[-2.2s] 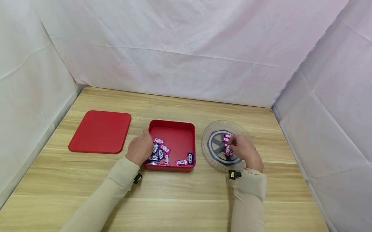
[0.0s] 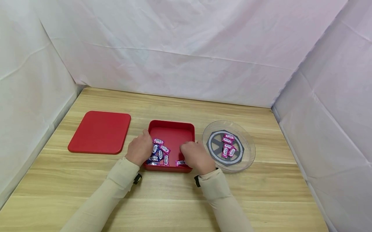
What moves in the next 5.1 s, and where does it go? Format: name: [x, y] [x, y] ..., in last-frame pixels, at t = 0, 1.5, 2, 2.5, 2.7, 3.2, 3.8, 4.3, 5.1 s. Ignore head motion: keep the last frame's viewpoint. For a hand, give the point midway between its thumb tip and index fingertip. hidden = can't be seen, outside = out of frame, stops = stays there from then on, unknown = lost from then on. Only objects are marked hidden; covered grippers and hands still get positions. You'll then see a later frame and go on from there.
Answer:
blue wrapped candy: hidden [190, 151] [210, 142] [226, 152] [227, 153] [229, 155] stops
right hand: [183, 157] [190, 150] [214, 141] [229, 148] [231, 150] [232, 148] [219, 141] [195, 145] [177, 157]

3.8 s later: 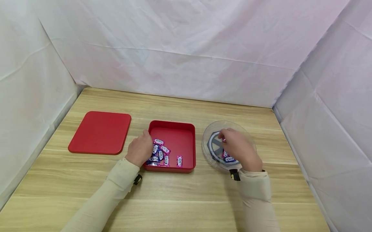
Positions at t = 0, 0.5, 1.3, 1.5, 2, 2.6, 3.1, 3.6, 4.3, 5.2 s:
pink wrapped candy: [180, 160] [180, 160] [180, 160] [179, 161] [178, 163] [179, 164] [187, 152] [211, 143] [226, 153] [226, 155]
right hand: [220, 142] [196, 145] [177, 157] [176, 159] [176, 160] [177, 162] [188, 150] [216, 143] [230, 149] [219, 144]

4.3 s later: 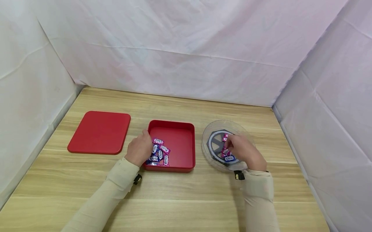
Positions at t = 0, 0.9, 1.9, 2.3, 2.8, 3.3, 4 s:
right hand: [229, 149] [219, 144] [167, 155] [164, 160] [165, 161] [166, 162] unknown

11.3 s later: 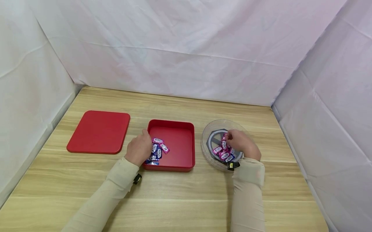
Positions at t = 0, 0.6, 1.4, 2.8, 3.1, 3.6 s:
right hand: [227, 142] [217, 137] [170, 139] [162, 148] [162, 146] unknown

